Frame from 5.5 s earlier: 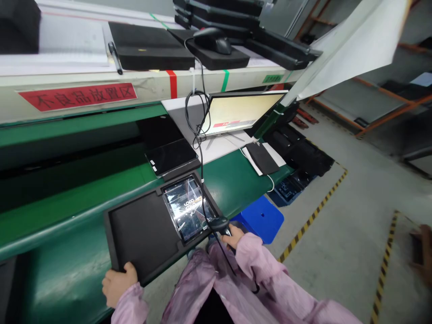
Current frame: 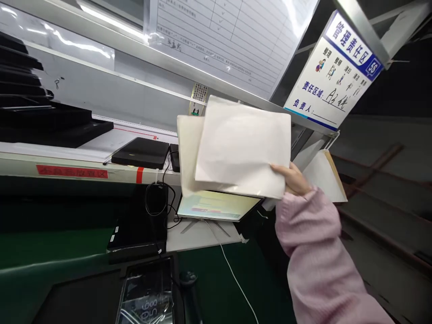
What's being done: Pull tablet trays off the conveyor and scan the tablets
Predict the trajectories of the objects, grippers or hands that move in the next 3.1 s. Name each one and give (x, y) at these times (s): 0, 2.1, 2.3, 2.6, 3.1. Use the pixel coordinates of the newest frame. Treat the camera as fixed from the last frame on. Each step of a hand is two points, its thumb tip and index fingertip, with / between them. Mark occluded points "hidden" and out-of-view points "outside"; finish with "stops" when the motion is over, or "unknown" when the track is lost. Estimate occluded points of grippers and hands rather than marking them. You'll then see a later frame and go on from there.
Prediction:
black foam tray with one tablet: (115, 297) outside outside outside outside
black corded barcode scanner: (190, 293) outside outside outside outside
stack of white papers: (236, 149) (261, 157) stops
right hand: (269, 165)/(269, 157) outside outside unknown

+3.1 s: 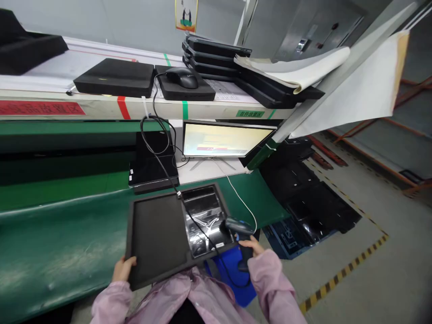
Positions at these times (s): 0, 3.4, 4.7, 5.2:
black foam tray with one tablet: (181, 232) (227, 195) stops
black corded barcode scanner: (242, 234) (193, 192) stops
left hand: (132, 258)/(133, 260) (98, 216)/(96, 218) (94, 214)/(85, 231) (91, 206)/(98, 210)
right hand: (240, 242)/(238, 235) (196, 198)/(202, 195) (196, 202)/(203, 200) (197, 202)/(203, 200)

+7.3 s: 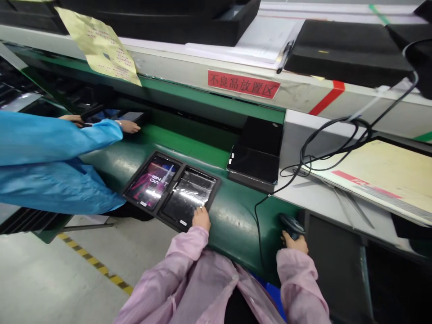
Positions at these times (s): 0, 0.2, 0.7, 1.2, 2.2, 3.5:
black corded barcode scanner: (293, 229) (291, 230) (288, 294) (267, 283) (242, 272) (213, 261)
black foam tray with two tablets: (172, 191) (197, 202) (223, 219) (215, 214) stops
left hand: (204, 217)/(202, 211) (236, 239)/(232, 228) (225, 224)/(225, 213) (184, 232)/(174, 209) (178, 214)/(172, 203) (177, 214)/(172, 203)
right hand: (282, 231)/(289, 235) (280, 230)/(287, 234) (283, 292)/(282, 291) (260, 282)/(267, 282) (235, 273)/(242, 271) (206, 260)/(210, 258)

